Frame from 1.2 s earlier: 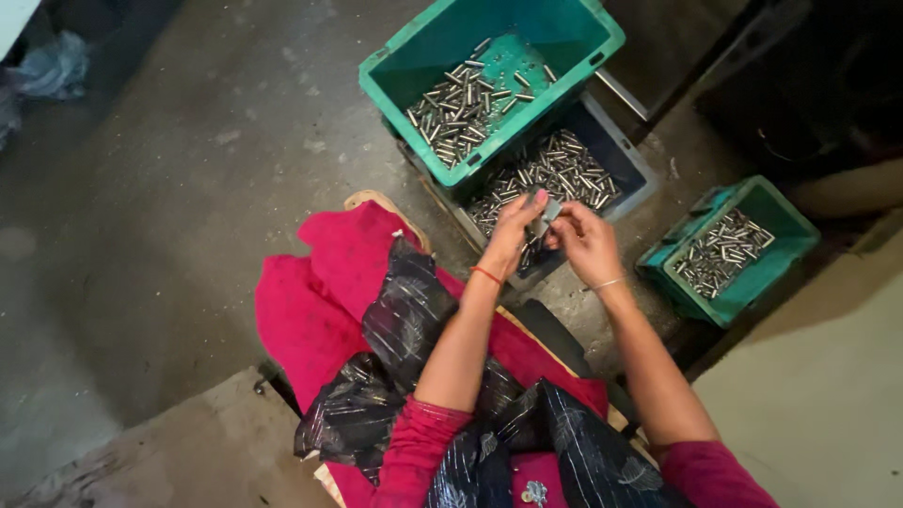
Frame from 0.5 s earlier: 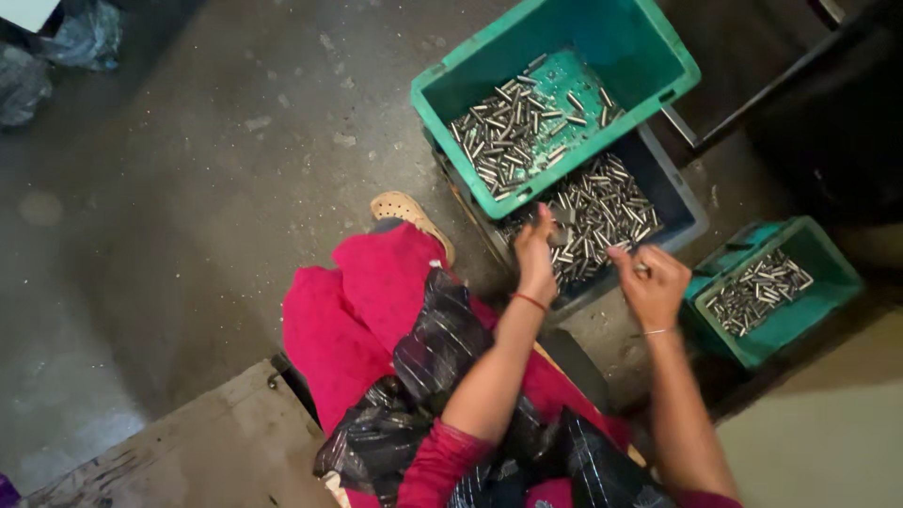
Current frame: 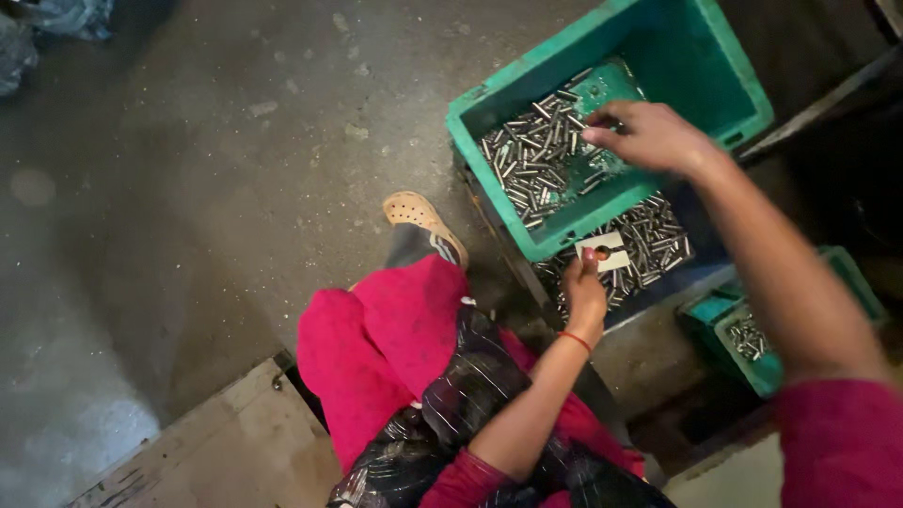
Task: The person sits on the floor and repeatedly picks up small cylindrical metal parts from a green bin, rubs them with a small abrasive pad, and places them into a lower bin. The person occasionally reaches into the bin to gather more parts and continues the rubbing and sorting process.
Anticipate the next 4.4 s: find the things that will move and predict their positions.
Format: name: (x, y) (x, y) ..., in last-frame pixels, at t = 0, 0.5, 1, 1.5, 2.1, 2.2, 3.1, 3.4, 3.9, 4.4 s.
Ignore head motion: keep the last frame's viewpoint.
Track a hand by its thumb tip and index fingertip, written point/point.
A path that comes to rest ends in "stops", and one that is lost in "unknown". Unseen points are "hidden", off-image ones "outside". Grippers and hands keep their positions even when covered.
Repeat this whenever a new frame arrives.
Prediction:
flat grey notched plate: (602, 253) (612, 254) (611, 260) (614, 263) (623, 269) (625, 273) (630, 278) (636, 277) (636, 271) (622, 268)
handful of small metal cylinders: hidden hidden hidden hidden hidden hidden (534, 210) (543, 219) (550, 213) (622, 211)
left hand: (588, 250)/(604, 261) (596, 250)/(612, 264) (594, 255)/(607, 264) (598, 257)/(613, 269) (606, 262)/(624, 278) (607, 264)/(623, 273) (611, 261)/(627, 283) (613, 261)/(628, 280) (614, 255)/(626, 267) (609, 261)/(616, 246)
right hand: (586, 136)/(591, 121) (548, 159)/(548, 143) (518, 202)/(526, 193) (530, 228)/(512, 185) (518, 227)/(515, 214) (522, 221)/(507, 218) (522, 219)/(515, 217) (537, 237)/(540, 231) (526, 212)/(536, 236) (621, 169)/(594, 183)

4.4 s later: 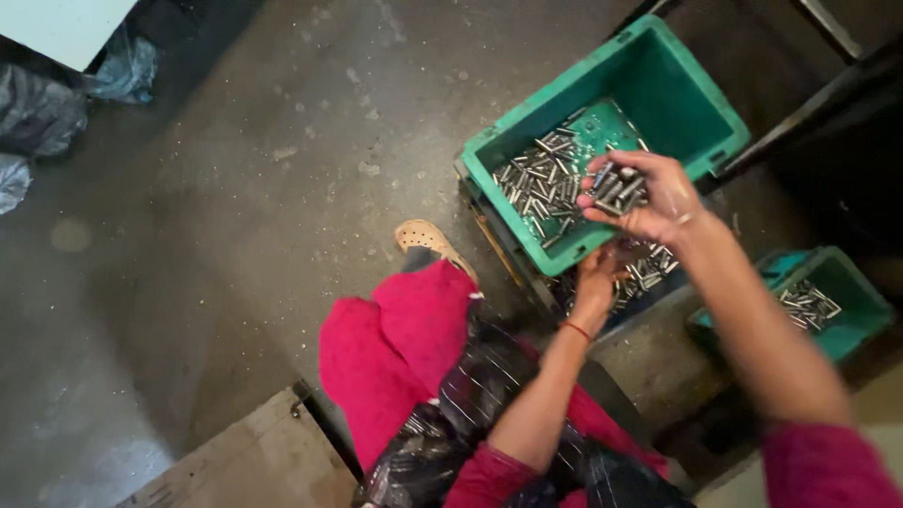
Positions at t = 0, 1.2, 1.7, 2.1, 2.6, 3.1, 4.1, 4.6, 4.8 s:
flat grey notched plate: (625, 254) hidden hidden hidden (594, 282) (612, 289) (601, 291) (620, 297) (618, 296)
handful of small metal cylinders: (618, 189) (593, 307) (596, 304) (582, 295) (588, 305) (596, 315) (596, 321) (603, 328) (601, 326)
left hand: (612, 248)/(618, 234) (586, 276)/(608, 285) (589, 272)/(604, 276) (571, 256)/(582, 272) (580, 259)/(591, 280) (600, 271)/(614, 291) (589, 266)/(599, 285) (608, 274)/(614, 296) (611, 275)/(611, 295)
right hand: (615, 150)/(591, 165) (649, 291)/(637, 280) (551, 223)/(561, 224) (640, 254)/(647, 238) (641, 312)/(642, 283) (631, 311)/(627, 302) (616, 329)/(624, 317) (638, 309)/(636, 297) (635, 308)/(631, 297)

